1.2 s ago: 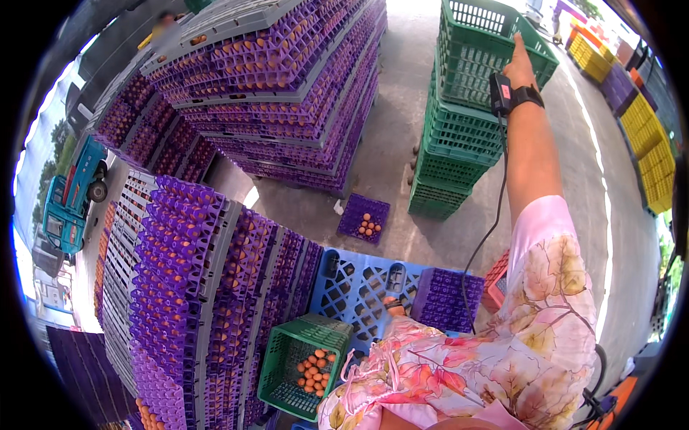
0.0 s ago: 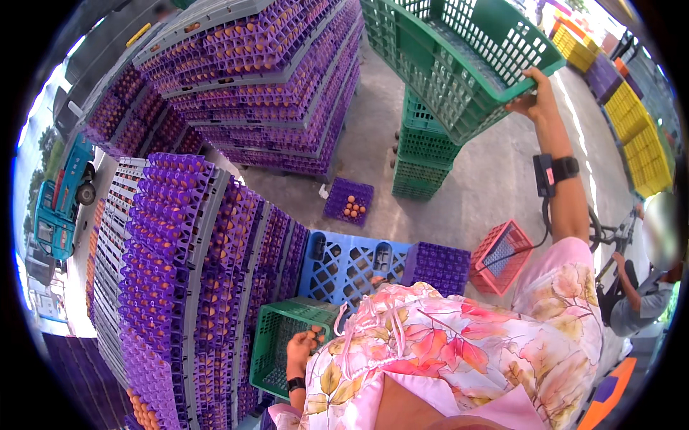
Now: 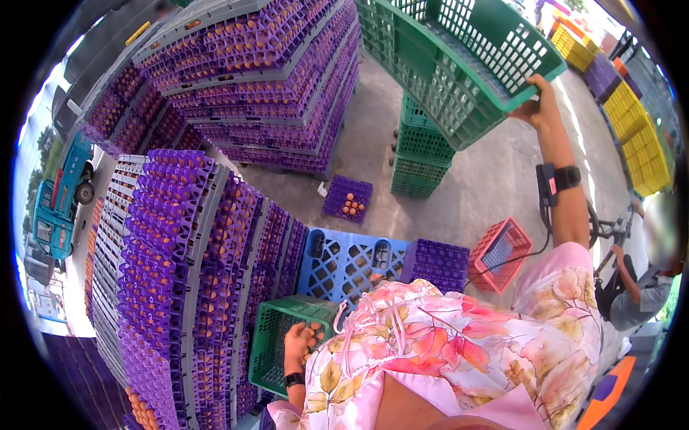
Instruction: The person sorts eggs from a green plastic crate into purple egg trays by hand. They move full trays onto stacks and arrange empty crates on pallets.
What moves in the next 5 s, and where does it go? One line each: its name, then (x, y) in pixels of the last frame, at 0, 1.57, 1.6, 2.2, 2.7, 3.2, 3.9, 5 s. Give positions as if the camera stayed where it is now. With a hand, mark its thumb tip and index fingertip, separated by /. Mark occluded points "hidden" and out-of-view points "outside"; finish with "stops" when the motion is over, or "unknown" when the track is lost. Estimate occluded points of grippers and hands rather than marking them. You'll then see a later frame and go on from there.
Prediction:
green plastic crate: (458, 62) (287, 358) (289, 357) (284, 349) (286, 348) (284, 342) (293, 337) (292, 318)
left hand: (309, 328)/(310, 324) (328, 400)/(331, 396) (326, 397)/(330, 393) (310, 391)/(313, 385) (311, 402)/(322, 389) (315, 400)/(333, 387) (363, 423)/(372, 417) outside
right hand: (527, 75)/(517, 75) (316, 292)/(303, 286) (315, 291)/(302, 285) (324, 274)/(310, 267) (324, 281)/(311, 266) (326, 289)/(314, 274) (327, 279)/(317, 264) (335, 269)/(329, 243)

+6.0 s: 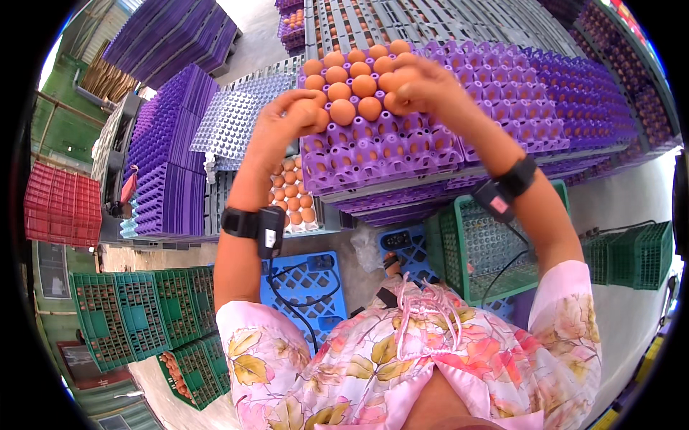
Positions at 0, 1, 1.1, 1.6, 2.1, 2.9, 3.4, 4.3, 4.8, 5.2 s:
handful of brown eggs: (308, 113) (313, 99) (339, 125) (460, 237) (490, 263) (490, 263) (490, 263) hidden hidden hidden
handful of brown eggs: (401, 90) (375, 97) (431, 131) (502, 236) (491, 229) stops
handful of brown eggs: hidden hidden hidden hidden (357, 93) (335, 83) (356, 82) (475, 249) (491, 250) hidden
handful of brown eggs: hidden hidden hidden hidden (414, 75) (414, 71) (392, 73) (488, 259) (508, 234) hidden
left hand: (314, 112)/(313, 96) (323, 119)/(318, 89) (357, 145)/(345, 113) (469, 252)/(464, 244) (398, 150)/(391, 135) (345, 92)/(340, 77) (366, 97)/(369, 70) (473, 252)/(472, 250) (312, 95)/(313, 77) (311, 70)/(313, 66)
right hand: (399, 88)/(392, 77) (385, 109)/(386, 89) (433, 155)/(427, 135) (492, 237)/(496, 238) (494, 177)/(487, 170) (420, 79)/(417, 67) (394, 76)/(387, 68) (482, 255)/(485, 251) (426, 68)/(416, 57) (412, 45)/(408, 36)

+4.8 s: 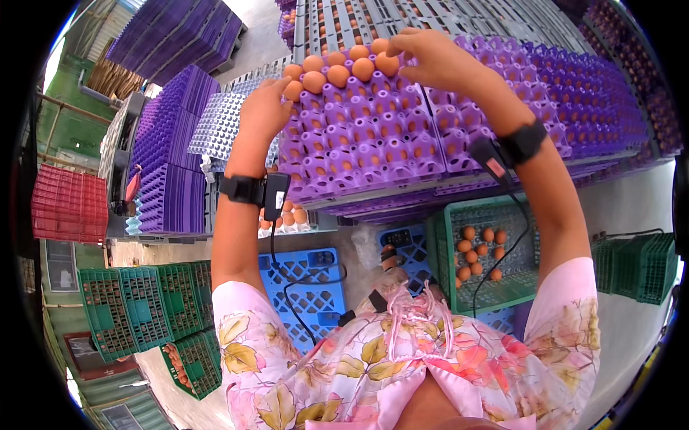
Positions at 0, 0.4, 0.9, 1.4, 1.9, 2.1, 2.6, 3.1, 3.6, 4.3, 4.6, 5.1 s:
handful of brown eggs: (293, 84) (289, 81) (301, 72) (323, 82) (475, 233) (473, 229) hidden hidden hidden hidden hidden hidden
handful of brown eggs: (385, 58) (390, 44) (381, 46) (415, 72) (500, 244) (494, 248) hidden hidden hidden hidden hidden hidden
handful of brown eggs: hidden hidden (322, 72) (322, 72) (322, 72) (322, 72) (328, 70) (317, 54) (342, 54) (465, 240) (463, 254) hidden
handful of brown eggs: hidden hidden (360, 64) (360, 64) (360, 64) (360, 64) (360, 64) (357, 42) (372, 40) (493, 252) (497, 242) hidden
left hand: (291, 104)/(292, 86) (291, 79)/(294, 74) (304, 78)/(306, 65) (339, 110)/(332, 80) (482, 248)/(482, 240) (480, 241)/(481, 232) (332, 74)/(327, 61) (317, 47)/(320, 40) (345, 51)/(349, 37) (484, 239)/(475, 237) (472, 243)/(470, 235) (386, 274)/(384, 265)
right hand: (405, 72)/(393, 62) (393, 47)/(390, 37) (383, 54)/(373, 45) (427, 88)/(420, 62) (497, 238)/(499, 244) (492, 249)/(497, 246) (389, 75)/(374, 64) (354, 30)/(351, 28) (367, 42)/(363, 36) (486, 251)/(487, 246) (495, 236)/(494, 217) (522, 149)/(493, 118)

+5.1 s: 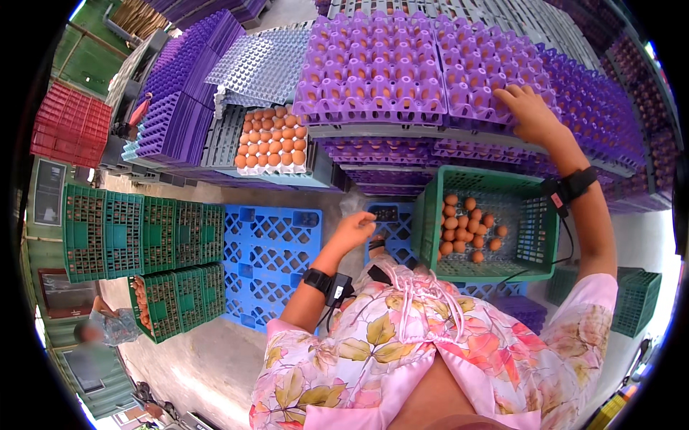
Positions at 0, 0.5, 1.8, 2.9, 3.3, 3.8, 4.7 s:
light purple egg tray: (371, 67) (371, 67) (572, 102) (611, 106) (626, 118) (647, 137) (541, 326)
light purple egg tray: (493, 73) (364, 49) (578, 101) (614, 105) (629, 118) (650, 139) (542, 326)
dark purple egg tray: (581, 107) (581, 107) (581, 107) (612, 110) (627, 123) (647, 142) (539, 325)
dark purple egg tray: (624, 134) (624, 134) (624, 134) (624, 134) (636, 142) (652, 153) (536, 325)
left hand: (373, 225)/(372, 217) (368, 221)/(369, 214) (433, 266)/(418, 242) (470, 279)/(451, 262) (490, 267)/(467, 254) (495, 271)/(473, 251) (493, 284)/(498, 255)
right hand: (523, 125)/(501, 91) (408, 85)/(374, 50) (592, 141)/(579, 116) (625, 134)/(620, 117) unknown

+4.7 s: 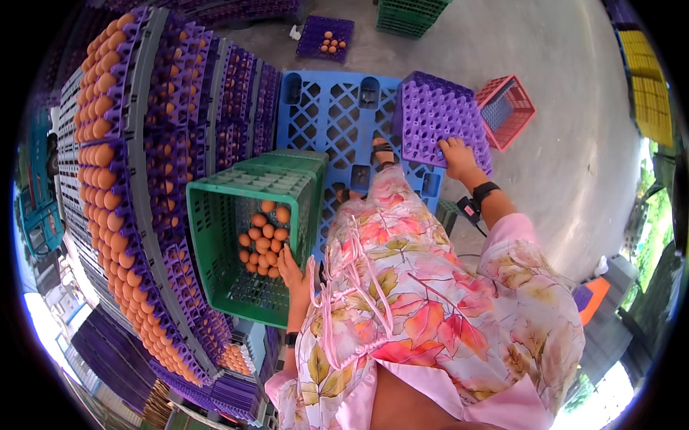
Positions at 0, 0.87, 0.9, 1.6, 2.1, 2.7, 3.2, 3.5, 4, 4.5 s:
light purple egg tray: (444, 127) (442, 104) (441, 101) (392, 99) hidden hidden hidden hidden hidden hidden
light purple egg tray: (444, 125) (443, 101) (442, 99) (390, 97) hidden hidden hidden hidden hidden hidden
dark purple egg tray: (441, 129) (441, 106) (440, 103) (393, 100) hidden hidden hidden hidden hidden hidden
dark purple egg tray: (440, 131) (441, 107) (440, 105) (395, 101) hidden hidden hidden hidden hidden hidden
handful of brown eggs: hidden hidden hidden (89, 135) (89, 135) (88, 143) (94, 110) (93, 95) (264, 237) (279, 216)
handful of brown eggs: hidden hidden hidden (117, 27) (100, 16) (100, 66) (105, 73) (99, 70) (190, 223) (249, 214)
left hand: (313, 259)/(283, 243) (319, 258)/(272, 237) (321, 256)/(275, 236) (331, 251)/(300, 233) (114, 177)/(105, 173) (93, 132)/(99, 141) (100, 103)/(91, 103) (97, 94)/(95, 94) (265, 219)/(266, 224) (275, 207)/(276, 209)
right hand: (452, 164)/(441, 144) (396, 141)/(393, 132) (392, 136)/(389, 129) (129, 13)/(114, 24) (89, 20)/(90, 21) (112, 63)/(98, 73) (116, 67)/(100, 79) (110, 65)/(94, 81) (198, 217)/(194, 227) (258, 209)/(254, 217)

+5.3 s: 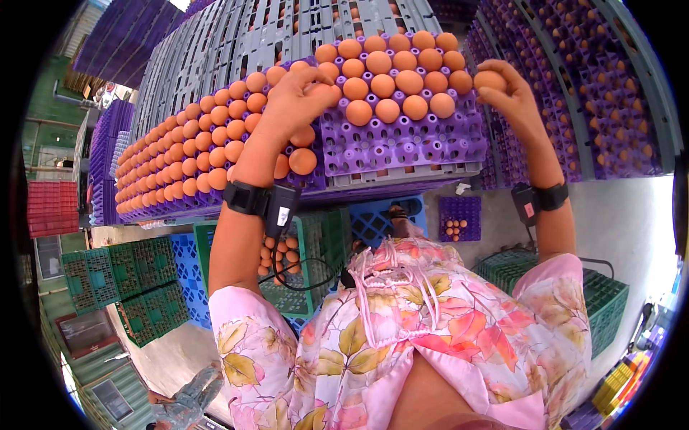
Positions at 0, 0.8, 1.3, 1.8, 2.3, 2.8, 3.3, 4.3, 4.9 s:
handful of brown eggs: (323, 92) (382, 98) (281, 269) (284, 269) hidden hidden hidden hidden hidden
handful of brown eggs: (488, 83) (419, 92) (284, 264) (278, 247) hidden hidden hidden hidden hidden
handful of brown eggs: hidden hidden hidden hidden (328, 86) (316, 73) (314, 54) (305, 274) hidden
handful of brown eggs: hidden hidden hidden hidden (465, 79) (455, 58) (453, 41) (299, 242) hidden
left hand: (335, 97)/(331, 83) (390, 106)/(385, 94) (291, 270)/(288, 268) (291, 263)/(292, 263) (335, 105)/(343, 89) (315, 70)/(309, 62) (318, 51)/(315, 41) (315, 271)/(307, 266) (294, 167)/(287, 150)
right hand: (482, 88)/(480, 71) (424, 106)/(417, 88) (293, 271)/(285, 260) (283, 259)/(278, 253) (474, 87)/(464, 66) (461, 57)/(462, 55) (462, 51)/(448, 30) (302, 255)/(295, 240) (347, 146)/(319, 121)

